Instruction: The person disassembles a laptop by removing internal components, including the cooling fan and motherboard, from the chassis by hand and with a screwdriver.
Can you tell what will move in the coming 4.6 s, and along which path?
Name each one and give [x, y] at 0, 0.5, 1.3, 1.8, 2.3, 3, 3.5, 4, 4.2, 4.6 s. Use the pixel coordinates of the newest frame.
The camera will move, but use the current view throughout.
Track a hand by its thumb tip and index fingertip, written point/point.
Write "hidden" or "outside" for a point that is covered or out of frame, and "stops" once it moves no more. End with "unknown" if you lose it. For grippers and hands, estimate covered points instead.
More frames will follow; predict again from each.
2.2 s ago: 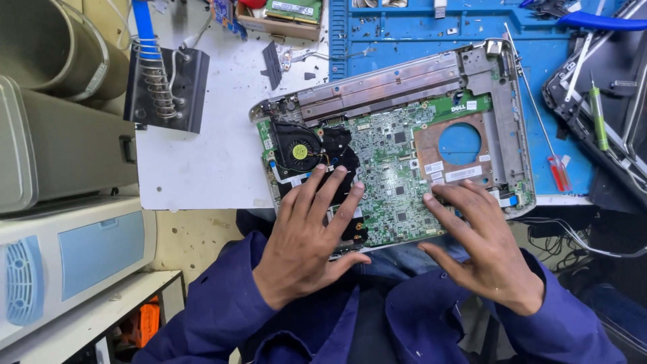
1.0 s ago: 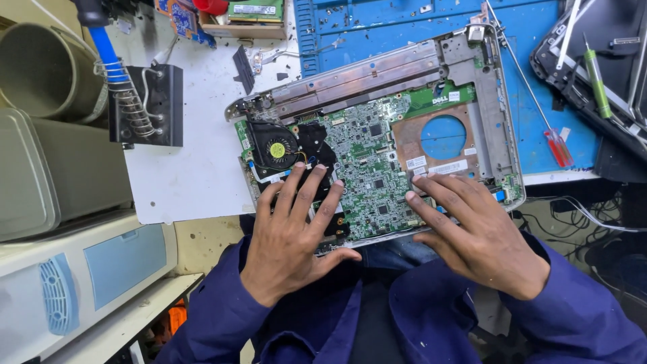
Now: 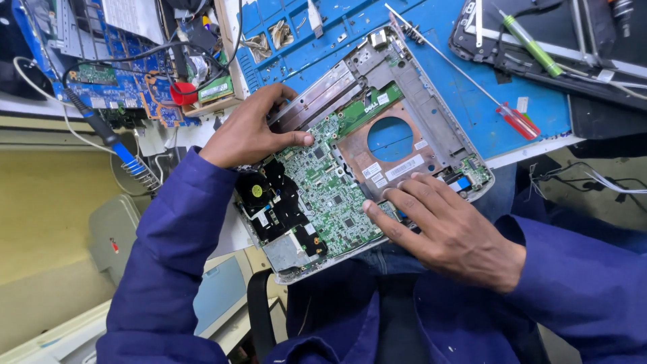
open Dell laptop chassis with motherboard: [359, 160] [363, 142] [337, 130] [349, 147] [374, 176] [372, 187] [360, 175] [348, 164] [342, 156] [341, 157]
left hand: [312, 142]/[295, 101] [302, 144]/[280, 103] [295, 153]/[264, 94] [313, 192]/[296, 116] [311, 215]/[322, 153] [310, 224]/[329, 180] [302, 202]/[309, 172] [320, 185]/[303, 126] [322, 179]/[289, 106] [318, 154]/[288, 95]
right hand: [397, 218]/[370, 207] [390, 220]/[373, 212] [388, 199]/[367, 183] [378, 196]/[373, 189] [372, 211]/[384, 197] [367, 208]/[355, 206] [347, 209]/[371, 216] [371, 201]/[396, 182] [373, 220]/[374, 170] [375, 225]/[350, 174]

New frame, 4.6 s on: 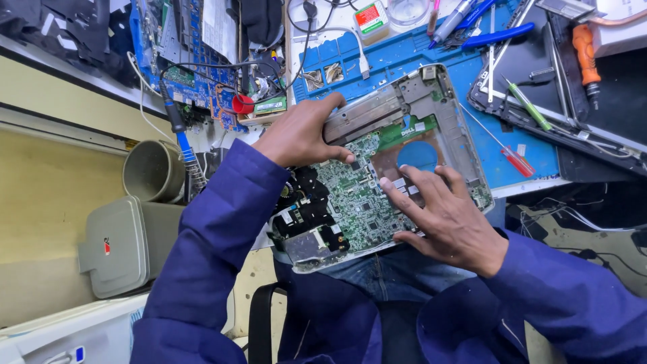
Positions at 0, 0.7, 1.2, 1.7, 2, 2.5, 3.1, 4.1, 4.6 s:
open Dell laptop chassis with motherboard: [376, 172] [375, 179] [378, 184] [380, 187] [381, 193] [390, 210] [387, 193] [373, 190] [364, 180]
left hand: [357, 166]/[339, 117] [357, 161]/[349, 113] [371, 255]/[379, 197] outside/[427, 320] outside outside outside outside/[347, 318] [339, 243]/[343, 214]
right hand: [395, 237]/[385, 184] [409, 235]/[373, 206] [406, 233]/[374, 207] [384, 256]/[372, 216] [395, 242]/[376, 209] [397, 266]/[382, 233] [394, 245]/[373, 222] [390, 265]/[374, 229] [398, 237]/[355, 221]

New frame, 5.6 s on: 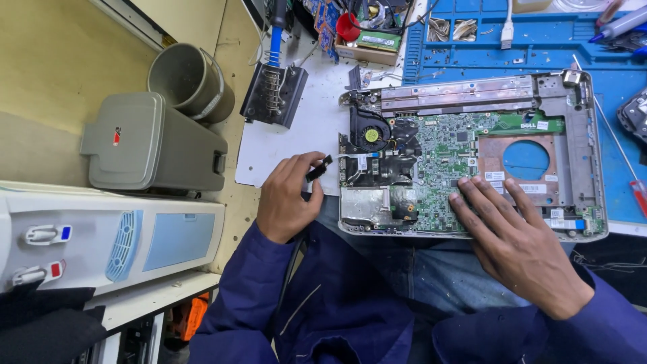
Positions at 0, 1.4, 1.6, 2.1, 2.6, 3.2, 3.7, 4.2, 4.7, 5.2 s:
left hand: [313, 182]/[323, 157] [344, 146]/[332, 117] [340, 141]/[333, 120] [343, 153]/[332, 120] [340, 152]/[328, 116] [339, 146]/[332, 120] [393, 144]/[389, 147] [381, 139]/[381, 145] [383, 134]/[387, 138] [386, 135]/[390, 140]
right hand: [469, 235]/[449, 196] [465, 234]/[445, 199] [465, 236]/[444, 200] [471, 233]/[446, 193] [445, 232]/[430, 197] [434, 226]/[409, 200] [439, 228]/[413, 202] [433, 226]/[411, 202] [429, 227]/[411, 203] [427, 227]/[410, 202]

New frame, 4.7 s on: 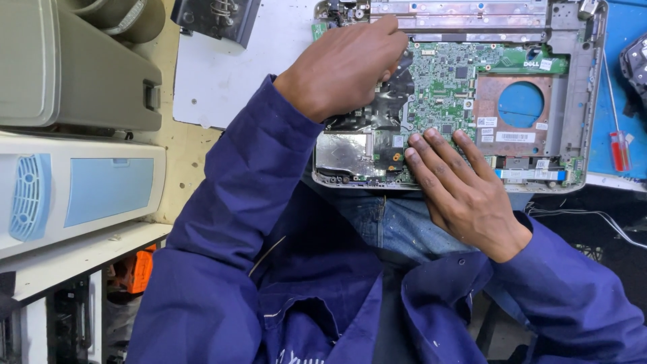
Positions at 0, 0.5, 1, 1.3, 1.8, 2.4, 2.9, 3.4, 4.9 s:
left hand: [374, 64]/[380, 70] [378, 66]/[382, 73] [372, 66]/[380, 72] [364, 69]/[382, 80] [381, 70]/[385, 75] [380, 79]/[396, 76] [380, 72]/[390, 78] [384, 73]/[396, 81] [384, 70]/[393, 73]
right hand: [423, 180]/[406, 152] [422, 180]/[405, 151] [422, 180]/[406, 152] [423, 182]/[406, 152] [435, 185]/[415, 153] [446, 182]/[414, 154] [439, 187]/[416, 155] stops

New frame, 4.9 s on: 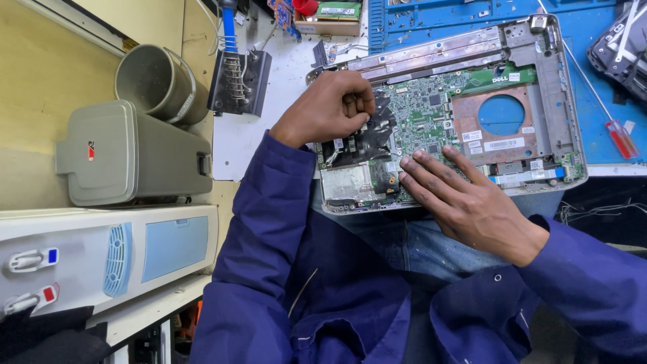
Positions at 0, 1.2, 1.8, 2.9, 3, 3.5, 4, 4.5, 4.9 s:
left hand: [364, 112]/[371, 113] [362, 119]/[364, 126] [355, 117]/[355, 113] [356, 127]/[356, 130] [356, 126]/[355, 129] [354, 124]/[352, 131] [359, 130]/[361, 125] [364, 129]/[362, 124] [365, 131]/[363, 125]
right hand: [431, 202]/[400, 176] [430, 204]/[400, 177] [432, 203]/[400, 178] [429, 202]/[399, 178] [429, 203]/[399, 178] [442, 198]/[399, 178] [414, 212]/[394, 185] [379, 123]/[374, 122] [378, 124]/[370, 124]

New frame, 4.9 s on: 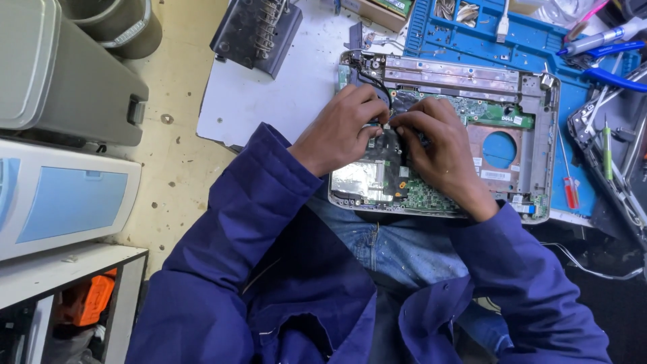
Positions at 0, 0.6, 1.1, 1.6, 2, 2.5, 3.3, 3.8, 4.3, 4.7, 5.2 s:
open Dell laptop chassis with motherboard: [445, 140] [445, 140] [445, 140] [445, 140] [438, 139] [439, 141] [429, 120] [427, 129] [437, 148] [438, 145] [432, 137]
left hand: [386, 128]/[386, 122] [385, 128]/[388, 121] [379, 127]/[382, 125] [377, 126]/[387, 122] [341, 88]/[343, 61] [344, 102]/[336, 62] [339, 85]/[336, 59] [341, 93]/[339, 65] [346, 97]/[343, 65] [352, 96]/[351, 60] [411, 78]/[396, 55]
right hand: [400, 125]/[394, 123] [399, 124]/[393, 124] [405, 124]/[394, 122] [410, 138]/[403, 124] [516, 198]/[522, 170] [596, 275]/[621, 247] outside [596, 262]/[613, 227] [427, 180]/[428, 132] [427, 184]/[429, 139] [435, 204]/[421, 175]

